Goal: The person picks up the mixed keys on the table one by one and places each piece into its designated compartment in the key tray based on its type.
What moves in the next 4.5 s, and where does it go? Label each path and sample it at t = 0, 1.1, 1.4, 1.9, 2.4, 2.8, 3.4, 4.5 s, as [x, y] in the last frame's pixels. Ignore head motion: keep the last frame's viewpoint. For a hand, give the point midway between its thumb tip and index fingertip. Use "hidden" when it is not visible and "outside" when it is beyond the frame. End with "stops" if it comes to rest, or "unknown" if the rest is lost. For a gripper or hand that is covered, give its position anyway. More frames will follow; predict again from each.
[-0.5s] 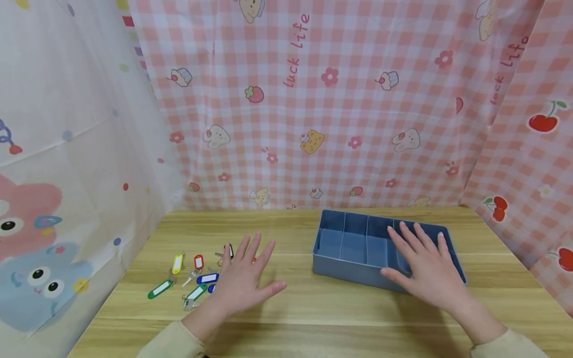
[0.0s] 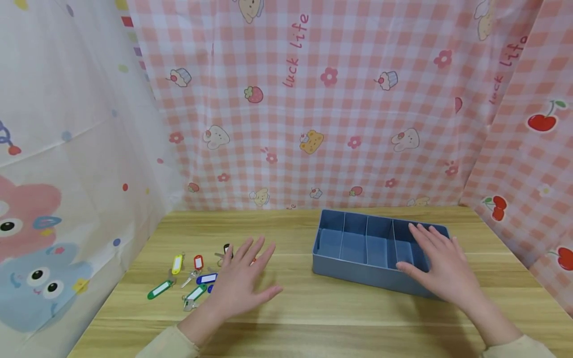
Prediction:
left hand: [278, 261] [260, 264] [252, 265] [243, 264] [231, 265] [221, 264] [204, 262] [176, 255]
right hand: [396, 242] [424, 232] [432, 229] [445, 229] [450, 231] [455, 234] [446, 240] [443, 242]

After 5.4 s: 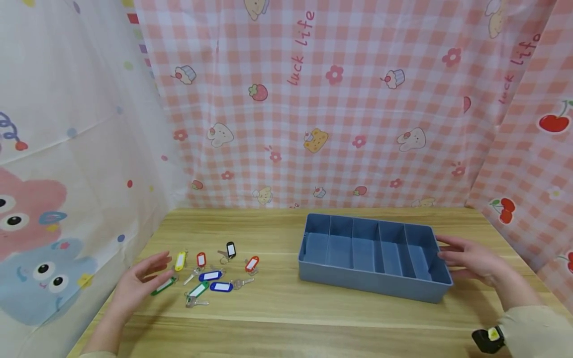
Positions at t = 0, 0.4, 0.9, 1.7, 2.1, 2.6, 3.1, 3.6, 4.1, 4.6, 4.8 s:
blue five-compartment tray: [373, 257] [362, 258] [348, 260] [336, 262] stops
left hand: [174, 257] [171, 261] [172, 266] [175, 267] stops
right hand: [430, 242] [417, 242] [403, 242] [390, 242] stops

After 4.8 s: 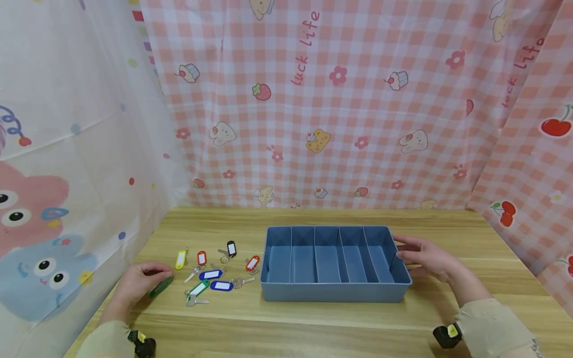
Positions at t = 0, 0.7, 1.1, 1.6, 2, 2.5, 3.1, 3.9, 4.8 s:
key with green tag: [161, 286] [162, 285] [166, 282] [176, 276] [191, 275] [200, 270] [217, 264] [242, 250] [272, 241]
left hand: [176, 269] [174, 266] [176, 263] [181, 260] [191, 258] [204, 255] [217, 249] [241, 234] [272, 225]

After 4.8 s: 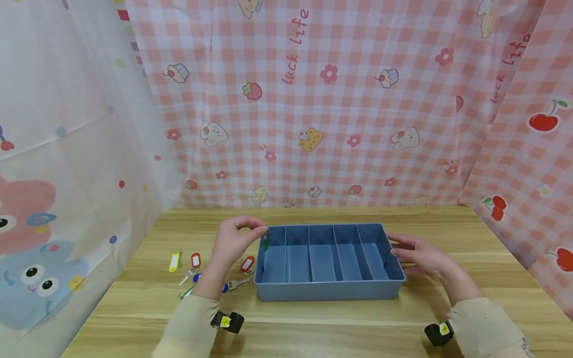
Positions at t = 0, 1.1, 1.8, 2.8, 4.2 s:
key with green tag: [265, 242] [300, 244] [322, 249] [358, 248] [374, 238]
left hand: [265, 225] [300, 228] [322, 232] [359, 230] [375, 221]

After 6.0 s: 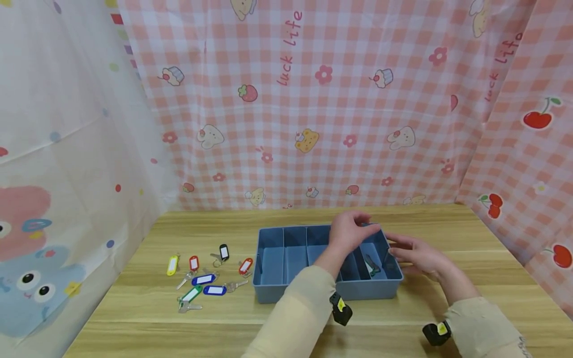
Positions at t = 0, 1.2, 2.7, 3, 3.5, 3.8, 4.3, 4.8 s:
left hand: [371, 220] [369, 225] [325, 231] unknown

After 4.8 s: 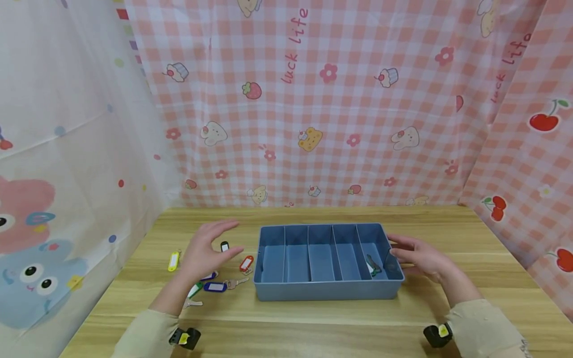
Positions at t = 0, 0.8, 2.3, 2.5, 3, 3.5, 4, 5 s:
left hand: [241, 234] [215, 251] [191, 282] [191, 285] [190, 289] stops

